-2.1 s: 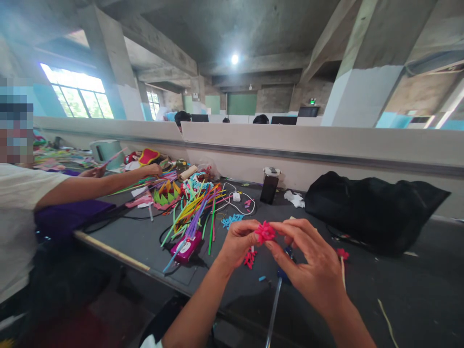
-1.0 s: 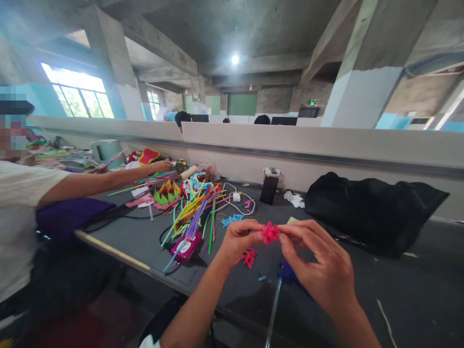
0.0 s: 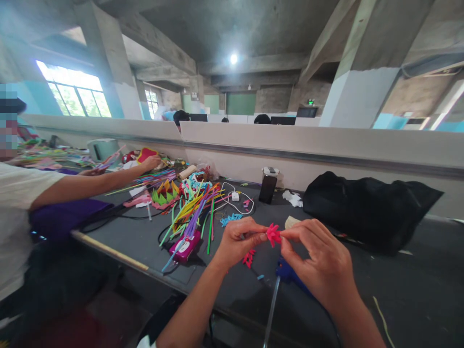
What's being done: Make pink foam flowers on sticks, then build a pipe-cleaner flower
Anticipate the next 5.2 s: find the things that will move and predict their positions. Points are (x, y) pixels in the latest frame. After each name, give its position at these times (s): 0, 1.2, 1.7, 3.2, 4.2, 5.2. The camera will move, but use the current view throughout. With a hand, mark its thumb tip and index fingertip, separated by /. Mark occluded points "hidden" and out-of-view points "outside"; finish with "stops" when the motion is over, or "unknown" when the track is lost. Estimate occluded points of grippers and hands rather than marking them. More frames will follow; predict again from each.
pink foam flower on a stick: (273, 235) (275, 233) (274, 234) (263, 220) (271, 220) (276, 225)
left hand: (269, 239)/(272, 233) (270, 238)/(273, 232) (268, 238)/(271, 230) (260, 225)/(259, 222) (270, 225)/(267, 233) (273, 230)/(270, 235)
right hand: (287, 236)/(283, 240) (289, 234)/(286, 239) (291, 235)/(285, 234) (298, 231)/(293, 228) (286, 232)/(281, 225) (292, 230)/(284, 224)

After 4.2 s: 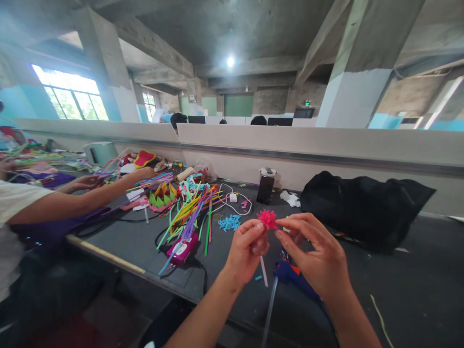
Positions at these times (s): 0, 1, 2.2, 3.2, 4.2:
pink foam flower on a stick: (267, 220) (271, 225) stops
left hand: (266, 226)/(263, 233) (268, 230)/(266, 236) (272, 232)/(271, 238) (278, 236)/(279, 239) (274, 232)/(275, 242)
right hand: (281, 232)/(276, 225) (287, 230)/(279, 224) (284, 234)/(279, 232) (286, 230)/(283, 234) (282, 234)/(280, 237)

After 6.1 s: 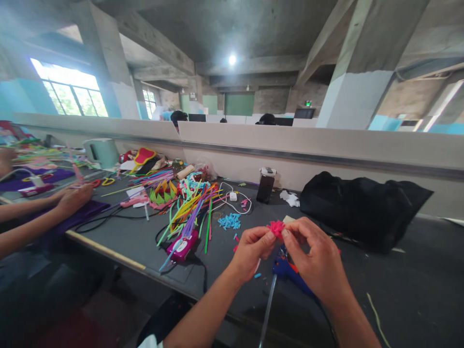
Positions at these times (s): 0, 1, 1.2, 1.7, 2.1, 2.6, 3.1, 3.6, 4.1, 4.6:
pink foam flower on a stick: (277, 229) (273, 224) (275, 225) (274, 223) (271, 222) (272, 221) (276, 227) (271, 220) (275, 223) (277, 226)
left hand: (276, 233)/(277, 244) (275, 230)/(273, 243) (277, 231)/(274, 247) (277, 231)/(278, 231) (275, 228)/(274, 232) (276, 229)/(278, 231) (282, 235)/(283, 231) (272, 224)/(274, 237) (277, 229)/(279, 242) (279, 231)/(283, 246)
right hand: (284, 231)/(286, 241) (281, 230)/(280, 234) (282, 230)/(282, 236) (282, 230)/(283, 237) (284, 228)/(280, 229) (282, 229)/(278, 230) (284, 230)/(284, 239) (289, 227)/(284, 227) (283, 228)/(281, 232) (286, 228)/(284, 233)

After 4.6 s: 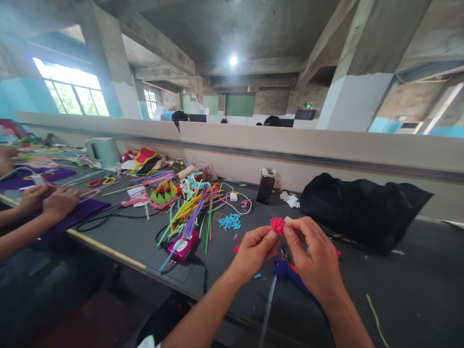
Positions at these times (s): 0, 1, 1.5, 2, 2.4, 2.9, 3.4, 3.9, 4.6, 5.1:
left hand: (280, 232)/(283, 246) (280, 231)/(279, 243) (277, 229)/(277, 244) (272, 226)/(274, 239) (278, 232)/(279, 244) (276, 230)/(279, 234) (277, 230)/(276, 240) (279, 234)/(282, 240) (274, 231)/(274, 241) (277, 232)/(279, 233)
right hand: (286, 228)/(285, 233) (281, 230)/(279, 233) (281, 230)/(278, 232) (279, 230)/(276, 230) (284, 231)/(283, 238) (290, 228)/(282, 229) (282, 232)/(279, 231) (283, 231)/(283, 239) (281, 231)/(278, 234) (282, 230)/(281, 235)

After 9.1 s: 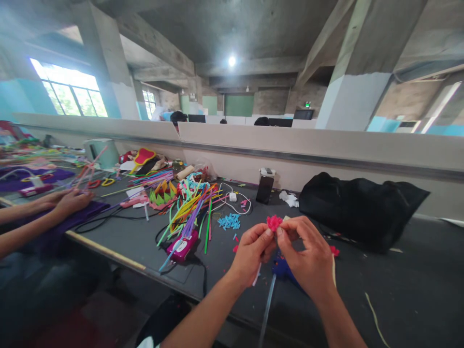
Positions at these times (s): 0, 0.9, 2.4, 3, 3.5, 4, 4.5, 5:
pink foam flower on a stick: (274, 223) (272, 224) outside hidden hidden outside outside outside
left hand: (276, 229)/(273, 240) (272, 231)/(276, 238) outside outside unknown
right hand: (281, 229)/(280, 235) (283, 228)/(280, 226) outside unknown

